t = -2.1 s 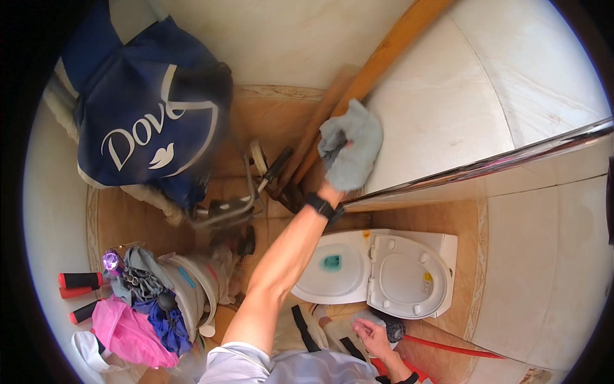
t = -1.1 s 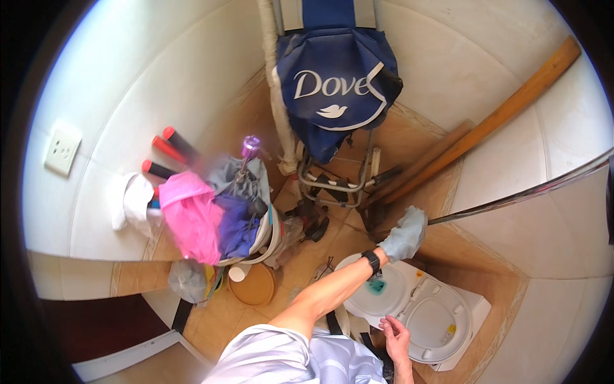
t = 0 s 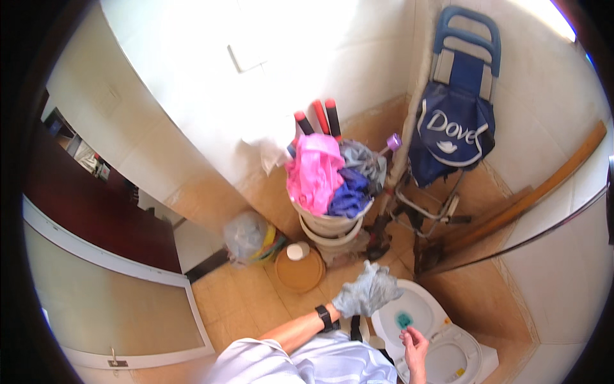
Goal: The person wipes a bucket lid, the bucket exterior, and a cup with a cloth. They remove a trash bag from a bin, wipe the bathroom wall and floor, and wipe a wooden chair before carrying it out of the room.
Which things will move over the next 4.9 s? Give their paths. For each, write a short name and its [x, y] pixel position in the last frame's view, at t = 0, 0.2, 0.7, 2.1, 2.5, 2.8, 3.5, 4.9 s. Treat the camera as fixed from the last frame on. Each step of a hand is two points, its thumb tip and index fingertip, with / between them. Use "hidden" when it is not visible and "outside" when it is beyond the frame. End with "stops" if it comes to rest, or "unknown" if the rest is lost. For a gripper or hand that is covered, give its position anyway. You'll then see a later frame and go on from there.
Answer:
grey cleaning cloth: [368, 291] [351, 291] [316, 312] [234, 313] [224, 301] [207, 278] [190, 209] hidden
left hand: [386, 297]/[386, 288] [372, 299]/[373, 293] [327, 309]/[333, 309] [225, 279]/[233, 275] [213, 273]/[220, 268] [206, 259]/[212, 254] [194, 201]/[198, 193] [295, 258]/[300, 247]
right hand: [407, 333]/[407, 326] [399, 323]/[399, 317] [387, 329]/[386, 322] [327, 320]/[327, 312] [333, 312]/[334, 304] [308, 295]/[310, 288] [291, 306]/[296, 302] [325, 329]/[330, 323]

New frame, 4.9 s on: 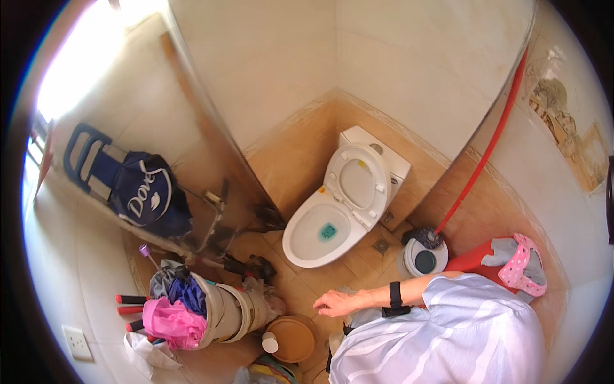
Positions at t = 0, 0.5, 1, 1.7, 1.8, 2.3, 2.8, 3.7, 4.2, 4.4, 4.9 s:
grey cleaning cloth: hidden [295, 343] [335, 332] [437, 286] [448, 277] [459, 247] [487, 212] [484, 216] [481, 209] [496, 213] [540, 250]
left hand: [253, 347]/[242, 343] [287, 323]/[279, 314] [341, 311]/[336, 299] [442, 284]/[439, 273] [453, 278]/[452, 268] [465, 243]/[463, 239] [486, 198]/[486, 196] [484, 205]/[484, 204] [484, 194]/[486, 198] [502, 206]/[502, 209] [540, 252]/[544, 252]
right hand: [321, 311]/[316, 307] [347, 310]/[343, 305] [386, 310]/[383, 303] [442, 289]/[438, 282] [448, 287]/[444, 281] [458, 282]/[456, 278] [486, 284]/[485, 282] [517, 283]/[518, 285] stops

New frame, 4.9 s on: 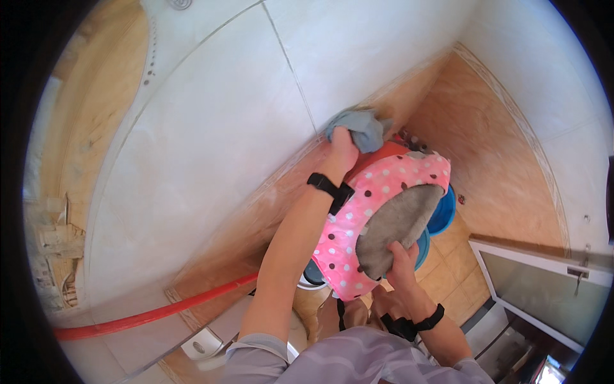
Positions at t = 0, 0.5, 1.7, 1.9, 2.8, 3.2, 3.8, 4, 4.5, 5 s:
grey cleaning cloth: [357, 129] [268, 239] hidden hidden [441, 338] [468, 324] [576, 268] [568, 259] [552, 243] [558, 236]
pink polka-dot cushion cover: [382, 221] [376, 214] [392, 219] stops
left hand: [361, 128]/[364, 117] [251, 228]/[265, 217] [291, 251]/[289, 236] [319, 256]/[317, 239] [461, 327]/[466, 313] [465, 338]/[474, 325] [569, 277]/[578, 272] unknown
right hand: [390, 240]/[394, 222] [380, 230]/[387, 211] [419, 247]/[419, 236] [443, 263]/[438, 256] [495, 292]/[490, 289] [506, 301]/[502, 298] [526, 302]/[525, 298] [527, 311]/[526, 307] [518, 320]/[517, 317] [526, 305]/[526, 301]

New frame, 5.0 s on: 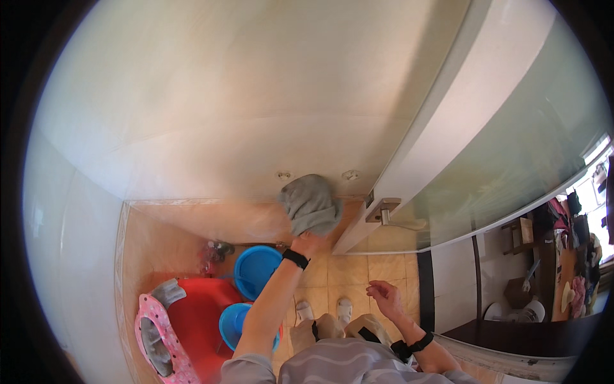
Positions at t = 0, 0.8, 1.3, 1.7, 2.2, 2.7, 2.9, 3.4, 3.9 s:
grey cleaning cloth: [310, 204] [317, 171] [334, 164] [334, 154] [324, 179] [290, 229] [272, 233] [282, 234] [317, 213]
frosted glass door: [499, 149] [506, 154] [555, 280] [543, 285] [529, 268] [518, 277] [525, 282] [515, 274] [515, 274]
left hand: [329, 215]/[327, 195] [337, 188]/[339, 167] [335, 172]/[352, 164] [328, 158]/[343, 157] [318, 169]/[330, 167] [280, 225]/[286, 221] [269, 233]/[275, 228] [287, 243]/[294, 236] [321, 235]/[325, 231]
right hand: [371, 288]/[371, 283] [388, 246]/[397, 234] [411, 341]/[418, 334] [415, 351]/[421, 343] [406, 350]/[414, 347] [384, 311]/[395, 313] [399, 315]/[409, 322] [320, 247]/[324, 248] [333, 207]/[321, 204]

